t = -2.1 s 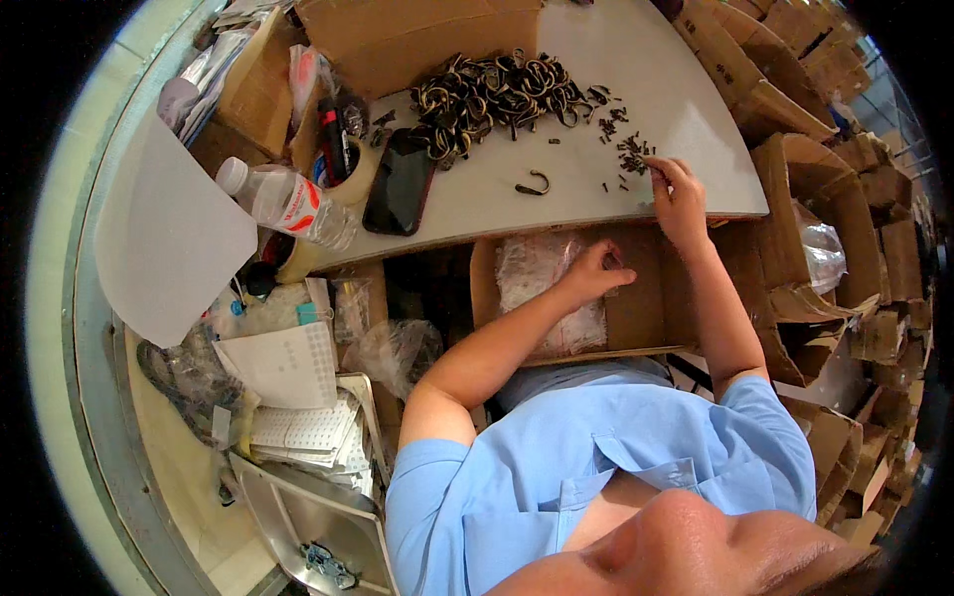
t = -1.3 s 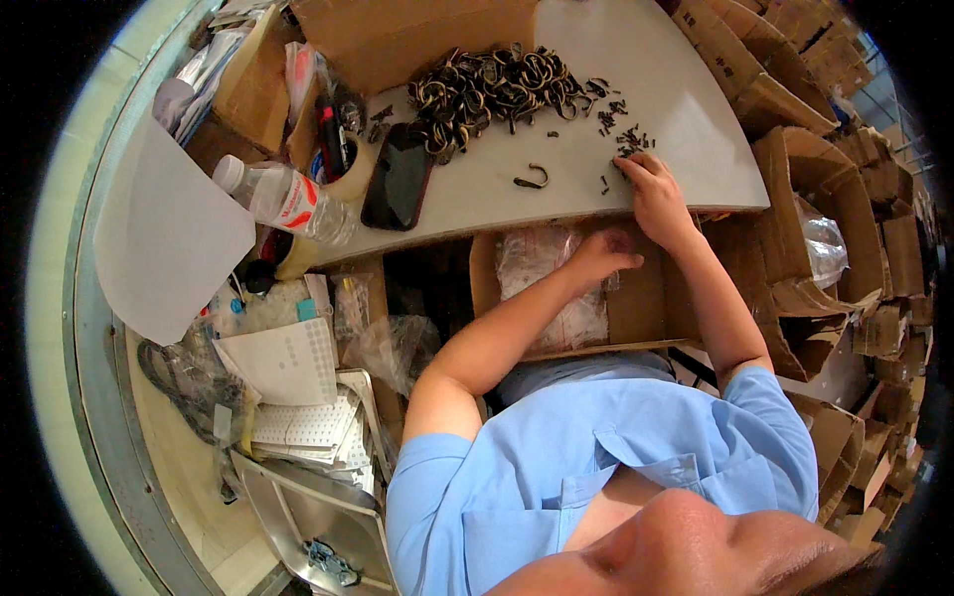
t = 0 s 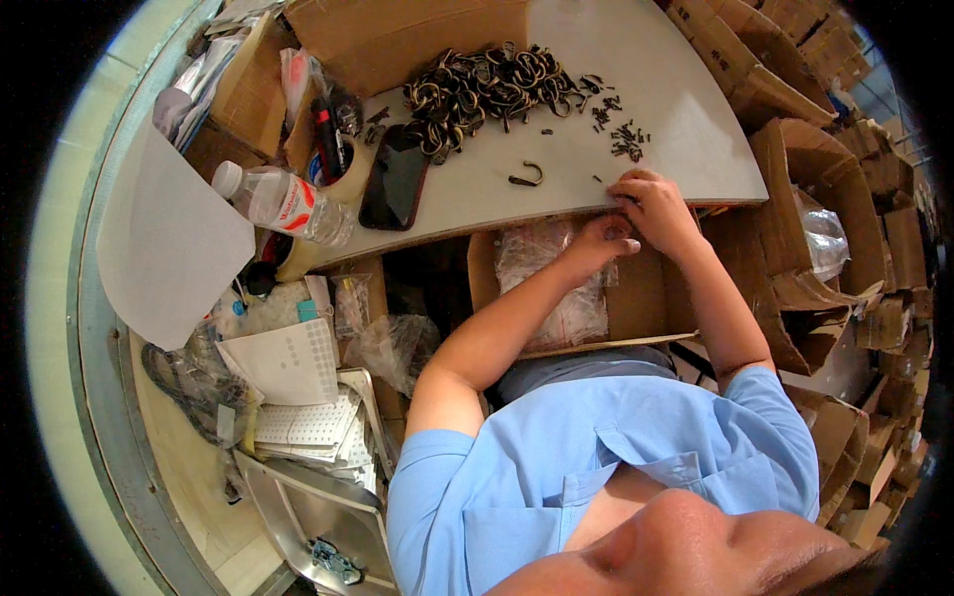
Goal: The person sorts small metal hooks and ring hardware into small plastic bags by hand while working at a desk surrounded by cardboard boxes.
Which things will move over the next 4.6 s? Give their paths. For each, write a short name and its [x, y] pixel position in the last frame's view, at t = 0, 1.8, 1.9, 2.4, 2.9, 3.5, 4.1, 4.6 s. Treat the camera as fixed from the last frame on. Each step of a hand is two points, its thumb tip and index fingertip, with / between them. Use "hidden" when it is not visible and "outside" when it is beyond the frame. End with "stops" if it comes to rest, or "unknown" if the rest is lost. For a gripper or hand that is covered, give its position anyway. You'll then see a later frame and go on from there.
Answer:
small clear plastic bag: [616, 235] [600, 232] [607, 242] [615, 249] [617, 253] outside hidden hidden
bronze metal hook: [528, 176] [599, 226] [607, 238] [615, 249] [617, 255] hidden hidden hidden
small dark metal piece: [547, 131] [547, 131] [547, 131] [547, 131] [547, 131] [547, 131] [543, 159] [725, 158]
left hand: [637, 247]/[632, 234] [628, 249]/[618, 229] [628, 252]/[619, 226] [627, 272]/[636, 231] [620, 239]/[615, 239] outside [529, 154]/[515, 124] [553, 175]/[546, 142]
right hand: [627, 197]/[618, 183] [609, 215]/[607, 210] [621, 231]/[621, 227] [634, 261]/[629, 248] [628, 251]/[632, 240] [587, 203]/[576, 176] [556, 164]/[547, 158] [717, 157]/[719, 147]

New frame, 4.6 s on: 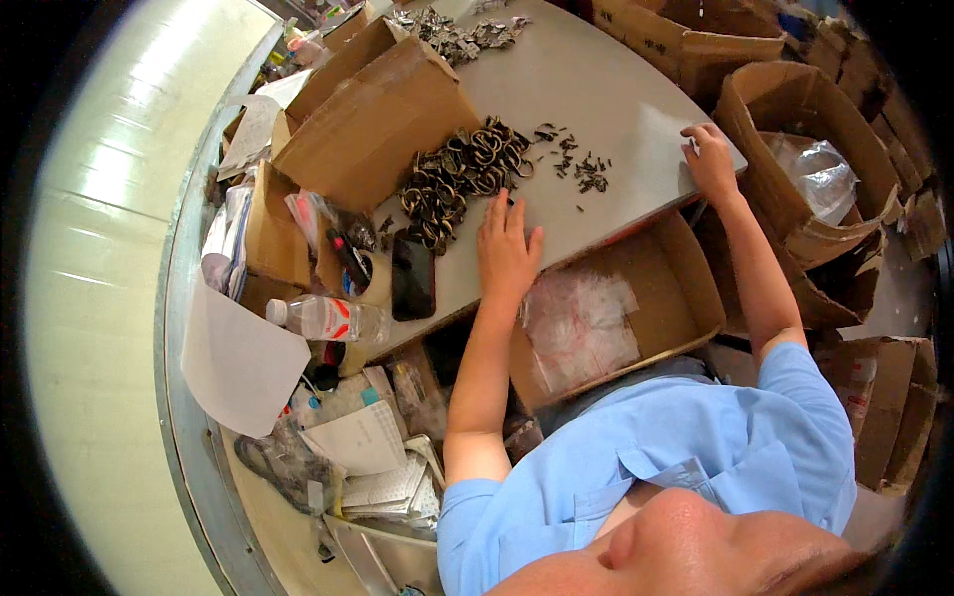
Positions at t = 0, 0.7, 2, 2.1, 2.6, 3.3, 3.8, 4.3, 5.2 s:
small clear plastic bag: hidden hidden [610, 269] [610, 265] [610, 279] [610, 291] [618, 276] [612, 281] [608, 259]
pinch of small dark screws: hidden hidden hidden hidden hidden hidden hidden [604, 179] [594, 235]
left hand: [539, 229]/[523, 202] [607, 307]/[607, 301] [610, 274]/[616, 275] [607, 273]/[615, 276] [610, 284]/[601, 288] [607, 272]/[615, 284] [628, 280]/[600, 271] [634, 292]/[619, 282] [633, 268]/[628, 255]
right hand: [686, 145]/[684, 133] [632, 264]/[621, 253] [623, 279]/[624, 267] [622, 281]/[624, 272] [624, 282]/[618, 273] [633, 298]/[621, 292] [663, 286]/[641, 282] [611, 179]/[606, 170] [592, 237]/[588, 229]

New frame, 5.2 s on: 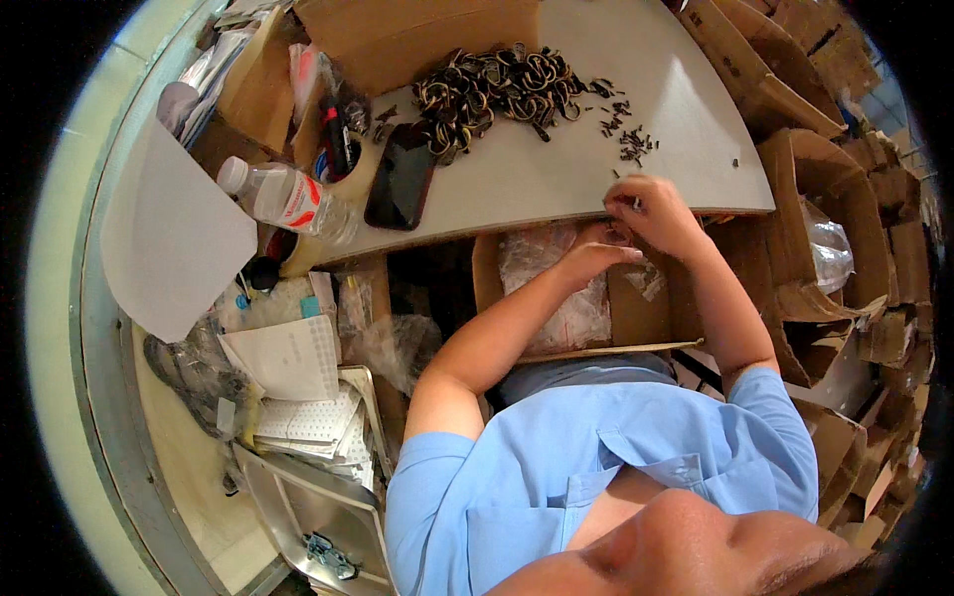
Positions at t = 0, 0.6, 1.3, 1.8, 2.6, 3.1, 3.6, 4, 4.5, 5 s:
small clear plastic bag: [617, 237] [620, 239] [625, 260] [615, 267] [617, 278] [631, 221] hidden hidden hidden hidden
small bunch of bronze hooks: hidden [555, 105] [627, 259] [615, 269] [616, 283] [631, 223] hidden hidden hidden hidden
left hand: [642, 256]/[637, 241] [636, 260]/[626, 245] [635, 273]/[630, 248] [627, 289]/[634, 264] [619, 246]/[619, 251] [607, 226]/[612, 238] [610, 239]/[610, 243] [603, 238]/[602, 234] [584, 234]/[583, 230] [557, 272]/[568, 249]
right hand: [616, 209]/[614, 200] [568, 116]/[557, 107] [640, 248]/[637, 244] [630, 277]/[622, 263] [628, 257]/[625, 262] [636, 200]/[643, 210] [597, 227]/[588, 225] [643, 280]/[630, 260] [643, 277]/[633, 267] [632, 272]/[625, 260]

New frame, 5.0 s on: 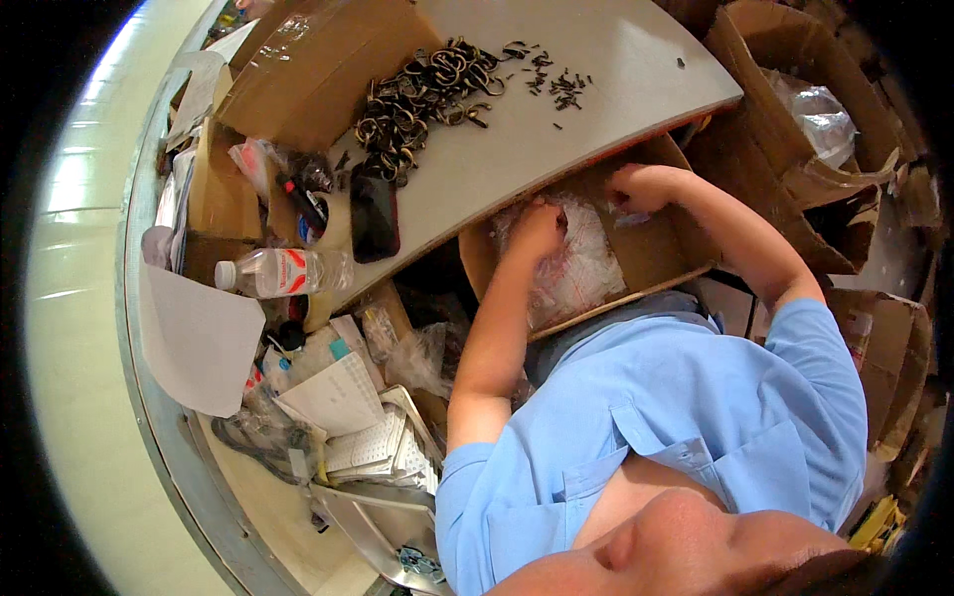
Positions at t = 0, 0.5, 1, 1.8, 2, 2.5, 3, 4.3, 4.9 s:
small clear plastic bag: [628, 212] [595, 181] [594, 183] [591, 192] [593, 212] [605, 202] [599, 206] [601, 194] [597, 194]
pinch of small dark screws: hidden hidden hidden hidden hidden hidden [582, 94] [601, 148] hidden
left hand: [559, 237]/[563, 211] [593, 200]/[599, 199] [590, 194]/[595, 201] [580, 207]/[582, 213] [580, 179]/[601, 198] [625, 212]/[596, 183] [623, 220]/[607, 205] [631, 210]/[619, 195] [626, 209]/[615, 193]
right hand: [631, 212]/[621, 202] [607, 189]/[609, 173] [607, 204]/[598, 178] [623, 204]/[605, 198] [623, 238]/[605, 228] [650, 213]/[624, 209] [587, 101]/[581, 90] [613, 147]/[602, 140] [493, 120]/[480, 101]

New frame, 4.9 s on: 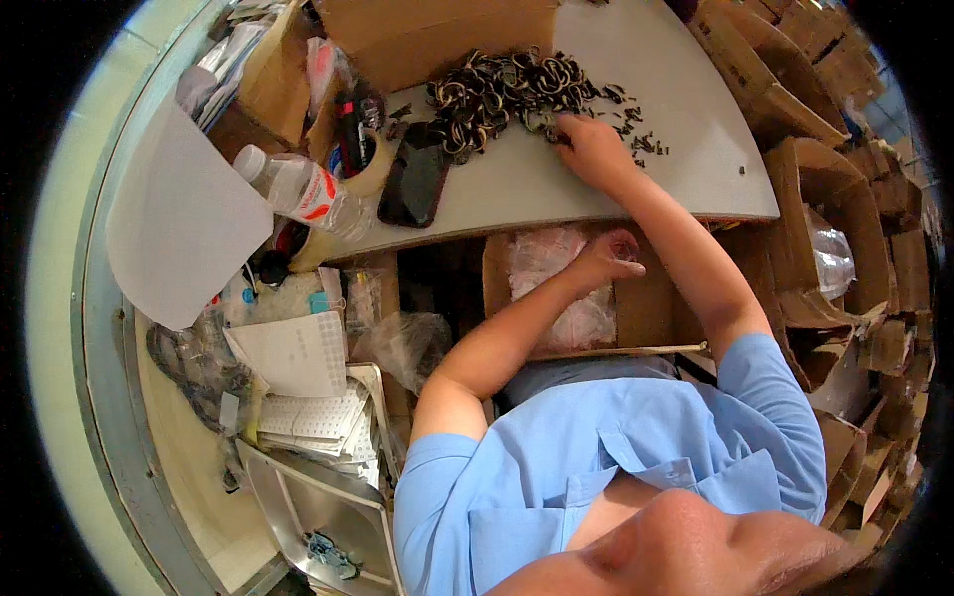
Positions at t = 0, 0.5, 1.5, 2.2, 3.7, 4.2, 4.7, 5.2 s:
small bunch of bronze hooks: [556, 134] [571, 141] [627, 249] [625, 265] hidden hidden hidden hidden
left hand: [644, 272]/[637, 254] [645, 272]/[637, 255] [635, 263]/[630, 237] [644, 286]/[651, 242] [566, 75]/[566, 87] [568, 294]/[564, 280] [581, 266]/[579, 255] [630, 263]/[626, 249]
right hand: [561, 143]/[557, 121] [588, 146]/[581, 134] [653, 258]/[640, 247] [641, 276]/[640, 266] [670, 274]/[676, 270] [657, 280]/[662, 275] [653, 285]/[658, 278] [651, 290]/[648, 276]

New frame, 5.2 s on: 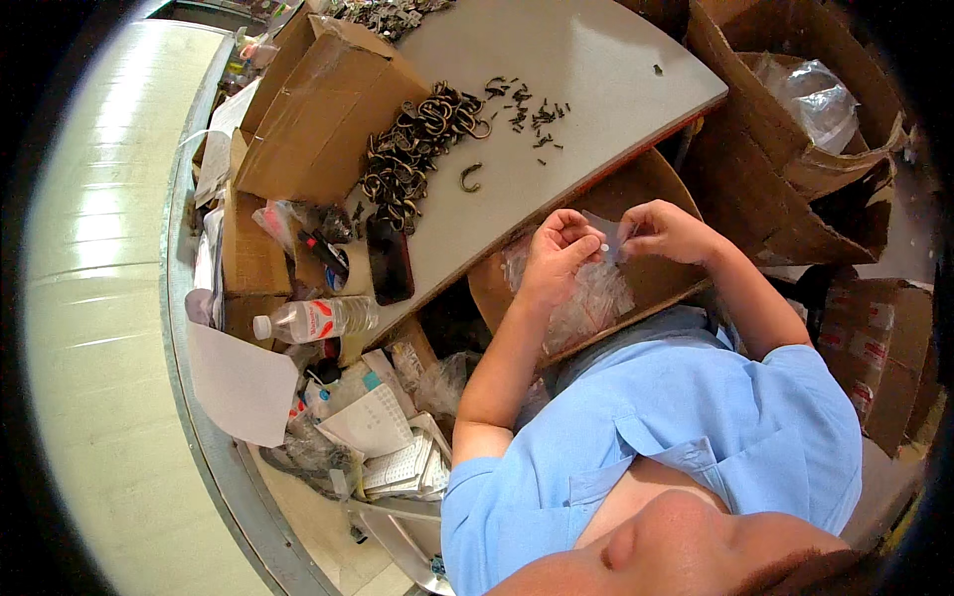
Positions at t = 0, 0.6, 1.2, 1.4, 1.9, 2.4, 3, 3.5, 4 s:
small clear plastic bag: [602, 238] [604, 211] [606, 223] [605, 229] [601, 233] [599, 249] [603, 232] [607, 219] [605, 205]
left hand: [593, 235]/[584, 223] [607, 234]/[600, 226] [603, 233]/[613, 230] [607, 236]/[612, 239] [601, 238]/[599, 250] [572, 209]/[594, 240] [626, 240]/[605, 223] [629, 217]/[619, 199] [628, 216]/[616, 198]
right hand: [628, 249]/[622, 235] [628, 222]/[633, 215] [619, 237]/[623, 231] [617, 233]/[616, 220] [628, 240]/[611, 233] [644, 271]/[619, 259] [580, 155]/[573, 147] [579, 147]/[575, 141] [483, 129]/[472, 115]

